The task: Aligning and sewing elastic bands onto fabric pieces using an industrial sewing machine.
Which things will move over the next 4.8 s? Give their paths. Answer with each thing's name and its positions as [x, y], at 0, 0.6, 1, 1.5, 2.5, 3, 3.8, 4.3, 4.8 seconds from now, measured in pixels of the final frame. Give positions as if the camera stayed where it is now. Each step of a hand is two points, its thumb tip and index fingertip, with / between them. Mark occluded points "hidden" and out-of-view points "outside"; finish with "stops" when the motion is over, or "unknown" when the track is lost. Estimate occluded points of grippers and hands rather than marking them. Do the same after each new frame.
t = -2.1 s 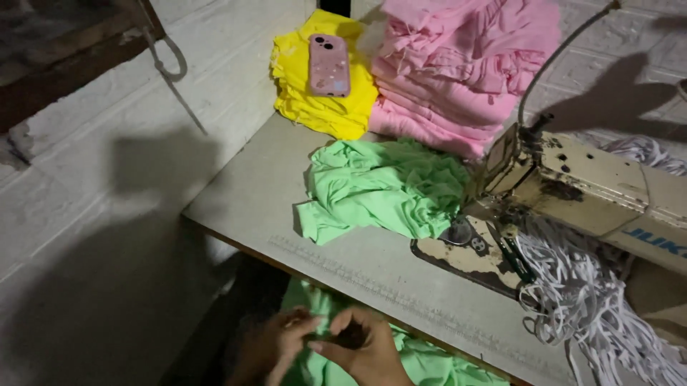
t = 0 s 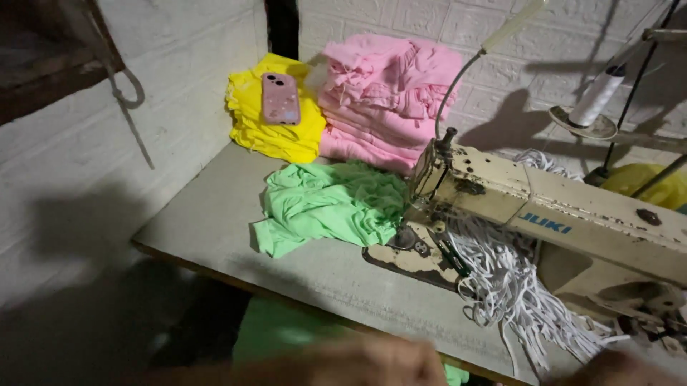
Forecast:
light green fabric piece: [290, 332] [414, 209] [419, 167] [410, 169] stops
white elastic band: hidden hidden hidden hidden [414, 275] [409, 270] [410, 263] [383, 268] [393, 274]
left hand: outside/[417, 369] [398, 245]/[378, 242] [395, 229]/[378, 228] [381, 200]/[369, 205] [404, 273]/[402, 296] [400, 266]/[400, 281] [313, 237]/[318, 248] [301, 225]/[311, 228] [387, 266]/[388, 281]
right hand: outside [427, 269]/[416, 247] [413, 246]/[406, 234] [450, 247]/[457, 247] [415, 295]/[412, 290] [411, 280]/[409, 264] [523, 278]/[510, 281] [489, 297]/[483, 294] [416, 294]/[414, 291]

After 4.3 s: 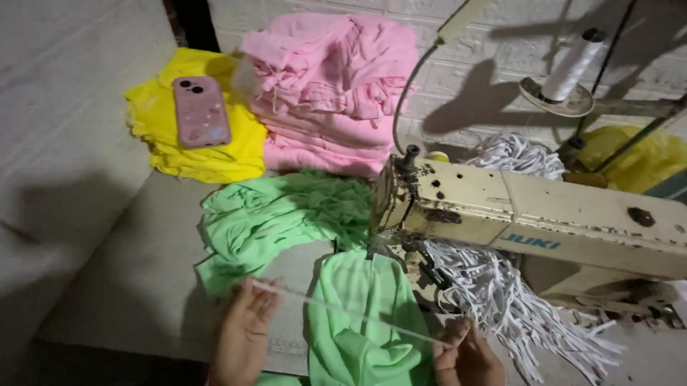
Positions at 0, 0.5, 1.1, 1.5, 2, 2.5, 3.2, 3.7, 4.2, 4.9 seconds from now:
light green fabric piece: [365, 327] [365, 327] [365, 327] [365, 327] [365, 327] [365, 327] [365, 327] [350, 260] [350, 276] [347, 285]
white elastic band: [354, 314] [364, 333] [378, 329] [384, 323] [366, 302] [376, 292] [369, 281] [361, 281] [361, 297] [361, 302]
left hand: [249, 282]/[262, 281] [356, 328]/[360, 340] [375, 328]/[379, 340] [372, 316]/[374, 328] [373, 303]/[376, 294] [369, 264]/[365, 262] [366, 273]/[368, 277] [363, 272]/[357, 268] [366, 275]/[371, 270] [351, 281]/[359, 281]
right hand: [474, 322]/[468, 321] [395, 345]/[392, 342] [380, 330]/[377, 323] [380, 330]/[382, 316] [389, 312]/[379, 307] [377, 265]/[376, 267] [371, 277]/[371, 282] [381, 273]/[375, 274] [375, 275]/[371, 272] [379, 289]/[371, 280]

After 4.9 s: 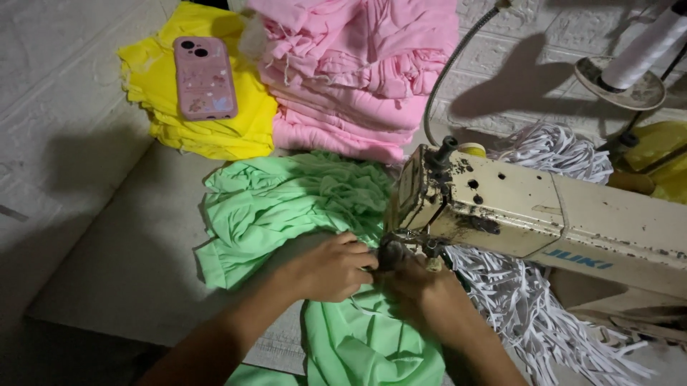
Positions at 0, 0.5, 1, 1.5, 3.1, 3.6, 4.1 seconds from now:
light green fabric piece: [367, 341] [367, 333] [367, 335] [375, 339] [383, 332] [338, 309] [310, 290]
white elastic band: [370, 307] [371, 293] [371, 292] [393, 286] [406, 284] [375, 289] [369, 275]
left hand: [361, 280]/[369, 282] [357, 250]/[374, 253] [353, 248]/[375, 253] [379, 270]/[381, 259] [421, 317]/[392, 254] [355, 308]/[387, 259] [322, 274]/[377, 259]
right hand: [391, 295]/[383, 285] [401, 285]/[395, 284] [420, 290]/[424, 306] [437, 304]/[438, 293] [584, 346]/[649, 332] [582, 354]/[647, 328] [583, 335]/[589, 314]

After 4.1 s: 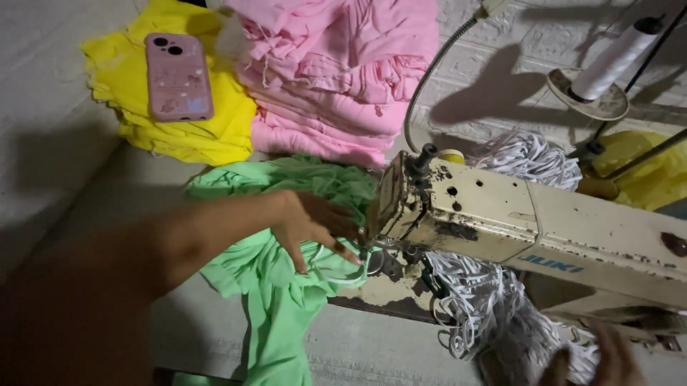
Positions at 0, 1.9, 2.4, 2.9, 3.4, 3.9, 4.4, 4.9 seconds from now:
light green fabric piece: [290, 295] [291, 321] [293, 313] [296, 316] [300, 319] [258, 300] [258, 295] [269, 315]
white elastic band: [350, 278] hidden [333, 326] [333, 326] [333, 326] [346, 329] [360, 367] [364, 354]
right hand: [556, 334]/[561, 314] [332, 335]/[339, 314] [305, 369]/[310, 365] [315, 376]/[309, 356] outside outside outside outside

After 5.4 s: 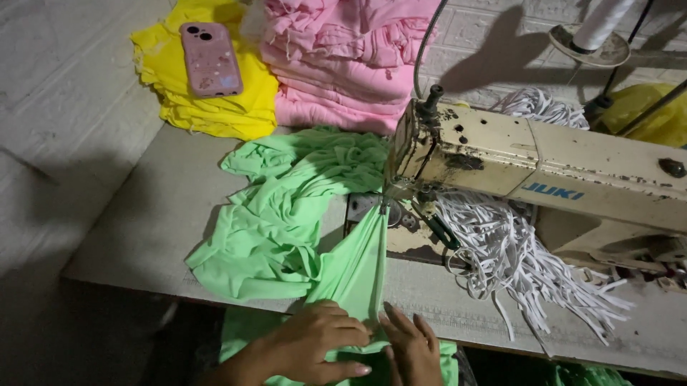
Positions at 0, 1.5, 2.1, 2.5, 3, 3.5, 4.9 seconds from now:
light green fabric piece: [301, 263] [297, 222] [286, 227] [293, 244] [305, 270] [296, 272] [291, 242]
white elastic band: [382, 268] [379, 216] [375, 212] [382, 208] [382, 270] [373, 275] [376, 228]
left hand: [366, 371]/[371, 345] [354, 277]/[379, 239] [376, 253]/[352, 216] [383, 317]/[356, 284] outside/[374, 339] outside/[367, 340] [362, 283]/[380, 241]
right hand: [390, 352]/[382, 317] [362, 291]/[370, 269] [385, 242]/[380, 240] [362, 352]/[345, 318] [394, 364]/[405, 372] [380, 362]/[384, 359] [379, 311]/[379, 275]

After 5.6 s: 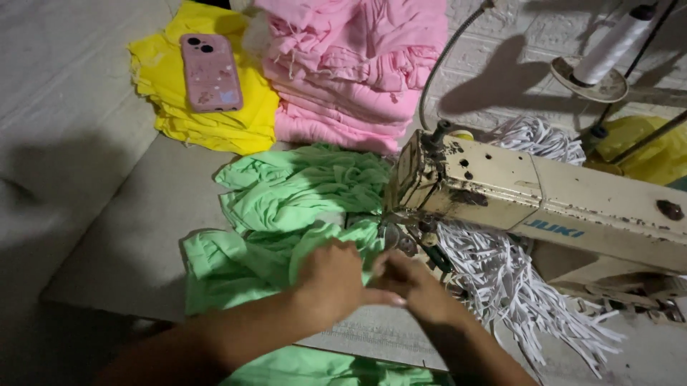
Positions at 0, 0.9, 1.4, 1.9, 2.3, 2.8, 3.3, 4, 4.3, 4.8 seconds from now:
light green fabric piece: [274, 268] [261, 290] [296, 280] [293, 275] [293, 261] [285, 235] [286, 253] [282, 242] [288, 236] [276, 249]
white elastic band: hidden hidden [384, 291] [381, 285] [379, 278] [379, 256] [381, 249] hidden hidden hidden
left hand: [398, 304]/[337, 262] outside/[363, 345] outside/[343, 333] [344, 380]/[381, 317] [345, 344]/[379, 290] [356, 293]/[376, 242] [378, 324]/[396, 279] [373, 278]/[370, 241] [336, 295]/[341, 269] unknown
right hand: [376, 281]/[364, 273] [371, 353]/[369, 336] outside [404, 358]/[397, 366] [381, 365]/[375, 354] [367, 299]/[362, 294] [375, 351]/[376, 326] [368, 284]/[370, 254] [351, 277]/[366, 233] outside

